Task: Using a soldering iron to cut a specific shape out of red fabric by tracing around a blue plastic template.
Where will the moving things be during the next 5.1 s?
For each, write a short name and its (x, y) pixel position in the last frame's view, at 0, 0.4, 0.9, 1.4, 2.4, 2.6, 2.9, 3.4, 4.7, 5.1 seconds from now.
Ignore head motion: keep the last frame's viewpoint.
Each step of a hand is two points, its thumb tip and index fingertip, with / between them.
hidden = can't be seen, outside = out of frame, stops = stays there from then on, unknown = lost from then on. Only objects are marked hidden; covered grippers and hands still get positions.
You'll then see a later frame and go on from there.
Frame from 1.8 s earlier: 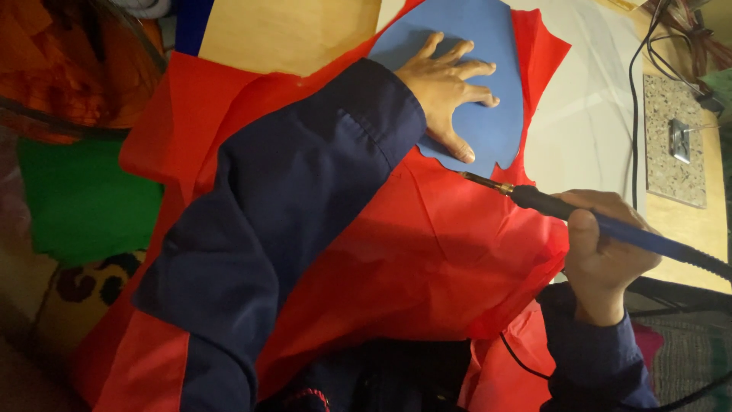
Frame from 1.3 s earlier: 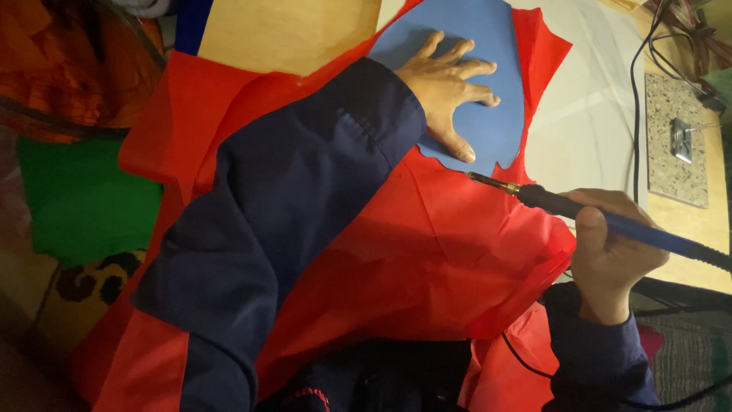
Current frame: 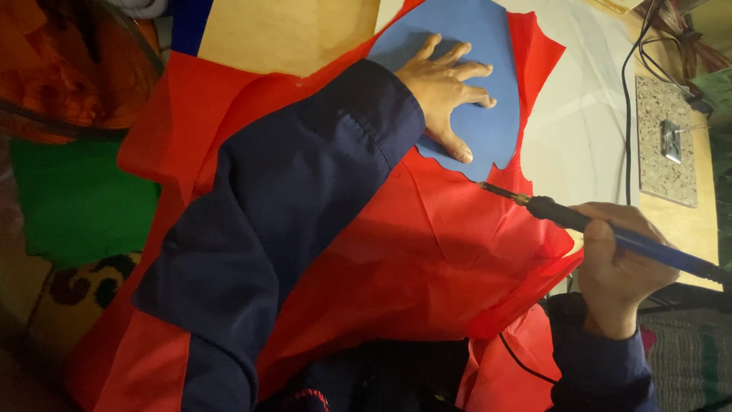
blue and black soldering iron: (597, 228) (559, 228) (544, 218) (546, 223) (602, 241) (587, 240) (539, 229) (500, 218) (485, 218) (501, 213)
left hand: (468, 165)/(491, 104) (470, 163)/(493, 104) (471, 165)/(493, 103) (470, 164)/(494, 103) (464, 137)/(487, 103) (462, 133)/(482, 102) (465, 140)/(482, 102) (467, 137)/(479, 84) stops
right hand: (601, 214)/(582, 208) (559, 223)/(548, 209) (542, 212)/(537, 196) (547, 213)/(541, 204) (616, 237)/(601, 229) (595, 239)/(575, 223) (533, 225)/(531, 208) (486, 216)/(497, 194) (472, 211)/(483, 195) (490, 204)/(498, 192)

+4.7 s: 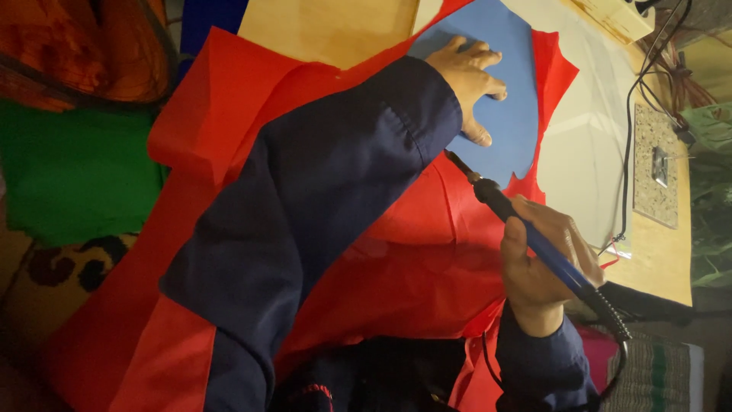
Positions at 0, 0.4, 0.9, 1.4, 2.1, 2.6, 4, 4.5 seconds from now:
blue and black soldering iron: (523, 227) (536, 223) (536, 226) (547, 230) (570, 218) (577, 215) (674, 281) (659, 243)
right hand: (514, 219)/(519, 205) (531, 214)/(532, 203) (532, 220)/(533, 204) (541, 221)/(541, 207) (573, 204)/(559, 199) (583, 200)/(556, 197) (666, 279)/(679, 264) (651, 236)/(660, 237)

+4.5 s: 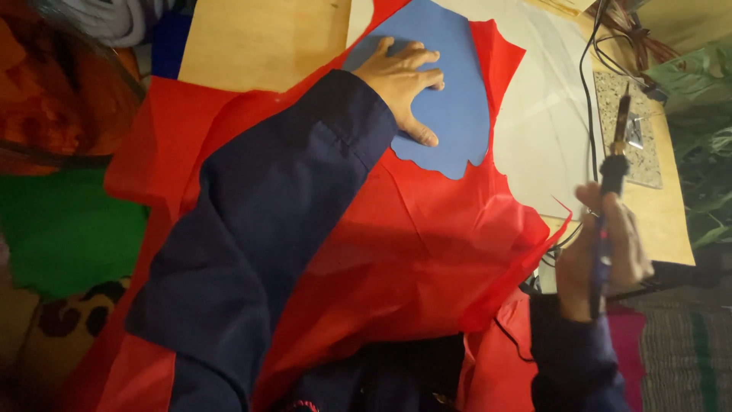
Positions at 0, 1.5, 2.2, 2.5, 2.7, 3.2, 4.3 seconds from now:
blue and black soldering iron: (607, 206) (449, 204) (456, 197) (469, 188) (478, 184) (488, 180) (482, 178)
left hand: (434, 149)/(438, 87) (415, 122)/(428, 90) (412, 135)/(426, 89) (412, 138)/(425, 90) (411, 137)/(425, 91) (408, 144)/(425, 90) (404, 147)/(421, 94)
right hand: (600, 201)/(606, 200) (440, 201)/(445, 184) (446, 191)/(448, 184) (459, 180)/(459, 174) (468, 171)/(465, 167) (478, 170)/(475, 164) (473, 165)/(466, 164)

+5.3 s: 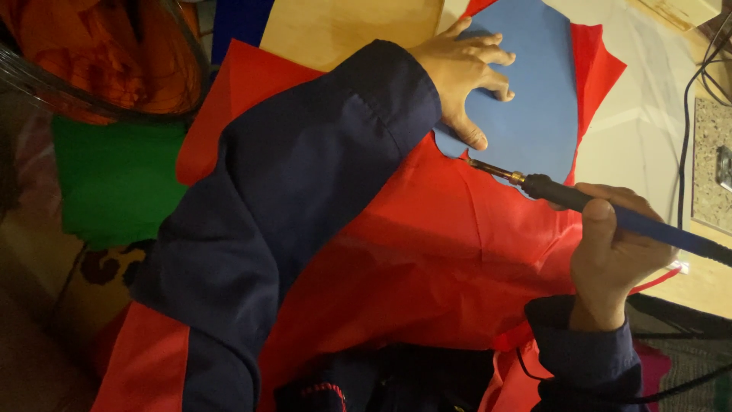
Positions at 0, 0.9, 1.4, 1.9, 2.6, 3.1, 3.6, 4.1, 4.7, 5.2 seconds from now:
blue and black soldering iron: (599, 209) (592, 220) (570, 225) (555, 233) (642, 279) outside outside outside (695, 38) (668, 32)
left hand: (484, 154)/(508, 98) (486, 148)/(511, 97) (486, 146)/(511, 97) (487, 148)/(512, 97) (483, 150)/(509, 99) (474, 148)/(489, 136) (514, 167)/(514, 135) (530, 182)/(537, 141) (544, 195)/(549, 156) (547, 202)/(547, 142)
right hand: (597, 196)/(579, 191) (586, 209)/(586, 200) (564, 216)/(562, 204) (549, 224)/(548, 212) (649, 282)/(645, 258) outside outside outside (700, 13)/(670, 28) (666, 7)/(636, 33)

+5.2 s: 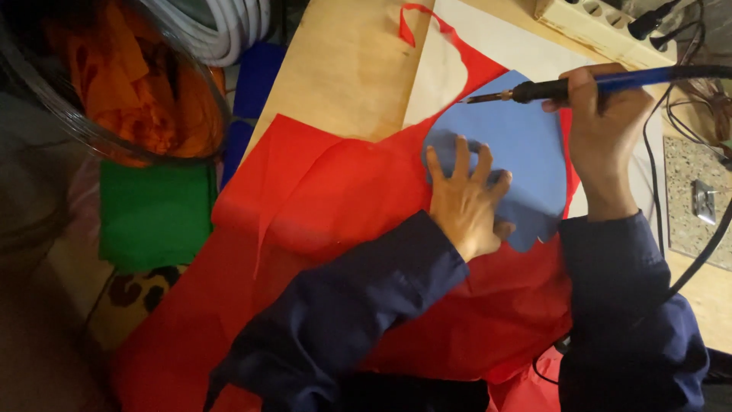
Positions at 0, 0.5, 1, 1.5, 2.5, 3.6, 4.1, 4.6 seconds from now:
blue and black soldering iron: (583, 86) (567, 68) (565, 69) (563, 60) (572, 41) (581, 35) (585, 34) (592, 31)
left hand: (509, 228)/(505, 175) (516, 229)/(488, 151) (515, 233)/(492, 153) stops
right hand: (577, 67)/(560, 87) (566, 52)/(555, 70) (560, 52)/(546, 70) (559, 46)/(545, 63) (567, 31)/(550, 48) (576, 20)/(572, 43) (582, 18)/(577, 44) (590, 19)/(589, 39)

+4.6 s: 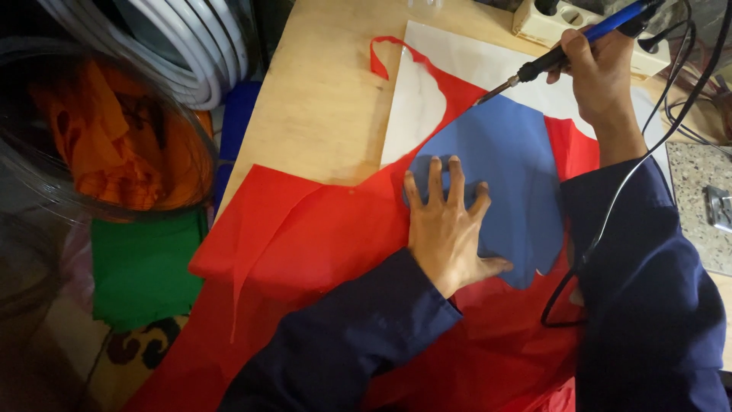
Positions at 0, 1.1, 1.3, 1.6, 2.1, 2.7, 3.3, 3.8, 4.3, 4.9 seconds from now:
blue and black soldering iron: (572, 47) (583, 46) (584, 45) (587, 45) (595, 45) (600, 44) (620, 39) (524, 63) (500, 78) (501, 79)
right hand: (568, 35)/(570, 55) (579, 32)/(566, 61) (581, 32)/(570, 58) (583, 30)/(571, 59) (590, 30)/(582, 57) (595, 27)/(582, 55) (615, 29)/(609, 47) (518, 53)/(511, 72) (489, 75)/(482, 95) (489, 75)/(484, 96)

